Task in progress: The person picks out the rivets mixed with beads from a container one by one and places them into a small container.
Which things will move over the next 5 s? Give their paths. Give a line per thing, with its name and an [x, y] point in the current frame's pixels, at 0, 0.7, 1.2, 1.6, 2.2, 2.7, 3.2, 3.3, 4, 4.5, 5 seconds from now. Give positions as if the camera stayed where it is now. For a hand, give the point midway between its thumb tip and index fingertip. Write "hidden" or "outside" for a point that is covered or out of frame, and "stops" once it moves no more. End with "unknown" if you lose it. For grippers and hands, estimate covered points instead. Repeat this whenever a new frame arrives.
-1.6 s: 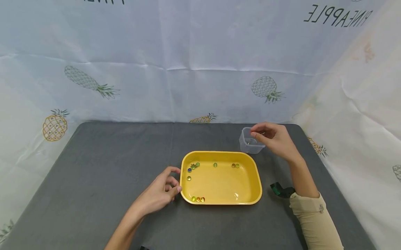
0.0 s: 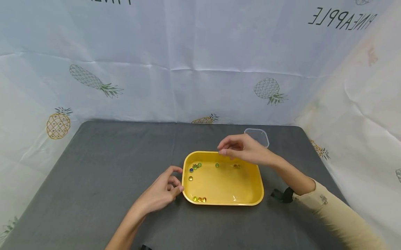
small metal rivet: hidden hidden hidden hidden [201, 171] [200, 171] [203, 177] [204, 177] [205, 181] [206, 174] [207, 165]
right hand: [221, 154] [202, 162] [197, 169] [198, 171] [202, 175] [203, 176] [205, 181] [206, 181] [206, 183] [207, 177] [209, 168]

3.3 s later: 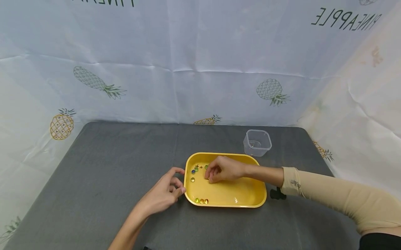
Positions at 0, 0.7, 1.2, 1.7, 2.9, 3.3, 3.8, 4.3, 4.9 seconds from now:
small metal rivet: [206, 178] [207, 183] [208, 175] [210, 167] [231, 142] [240, 134] [247, 131] [256, 129] [257, 132]
right hand: [208, 182] [208, 185] [209, 178] [211, 169] [234, 143] [243, 136] [250, 133] [259, 131] [260, 133]

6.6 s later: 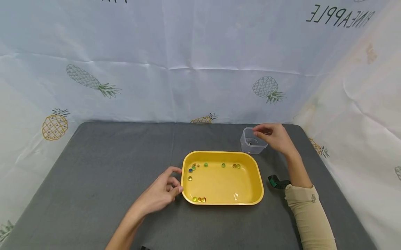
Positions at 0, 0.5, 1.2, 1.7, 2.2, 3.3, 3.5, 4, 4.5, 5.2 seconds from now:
right hand: [256, 133] [258, 128] [253, 128] [239, 131] [225, 136] [200, 157] [199, 162] [199, 170] [201, 171] [201, 175]

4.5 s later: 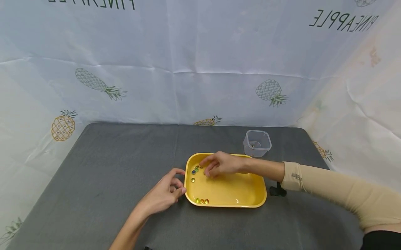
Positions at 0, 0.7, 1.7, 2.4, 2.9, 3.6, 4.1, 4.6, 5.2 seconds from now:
small metal rivet: [201, 169] [202, 171] [204, 177] [206, 177] [206, 172] [215, 158] [227, 143] [237, 137] [251, 133]
right hand: [204, 173] [203, 176] [205, 180] [206, 179] [206, 175] [216, 160] [229, 145] [241, 138] [254, 135]

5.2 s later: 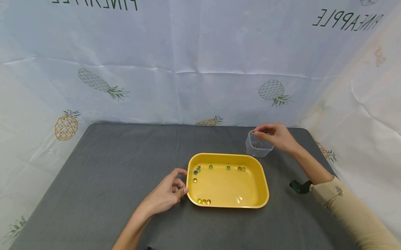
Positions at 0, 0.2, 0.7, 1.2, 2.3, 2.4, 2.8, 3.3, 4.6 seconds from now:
right hand: [256, 135] [258, 136] [257, 137] [257, 137] [249, 137] [248, 137] [241, 140] [233, 145] [214, 159]

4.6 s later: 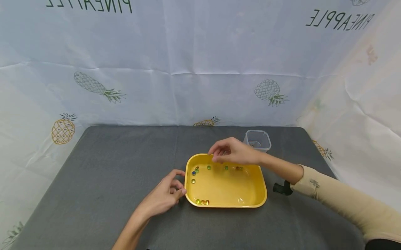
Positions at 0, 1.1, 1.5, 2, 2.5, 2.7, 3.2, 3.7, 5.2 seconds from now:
small metal rivet: [197, 167] [197, 167] [197, 167] [197, 167] [198, 168] [201, 173] [203, 179] [206, 185] [211, 171]
right hand: [211, 160] [203, 170] [202, 173] [202, 175] [202, 177] [203, 178] [204, 182] [205, 188] [212, 173]

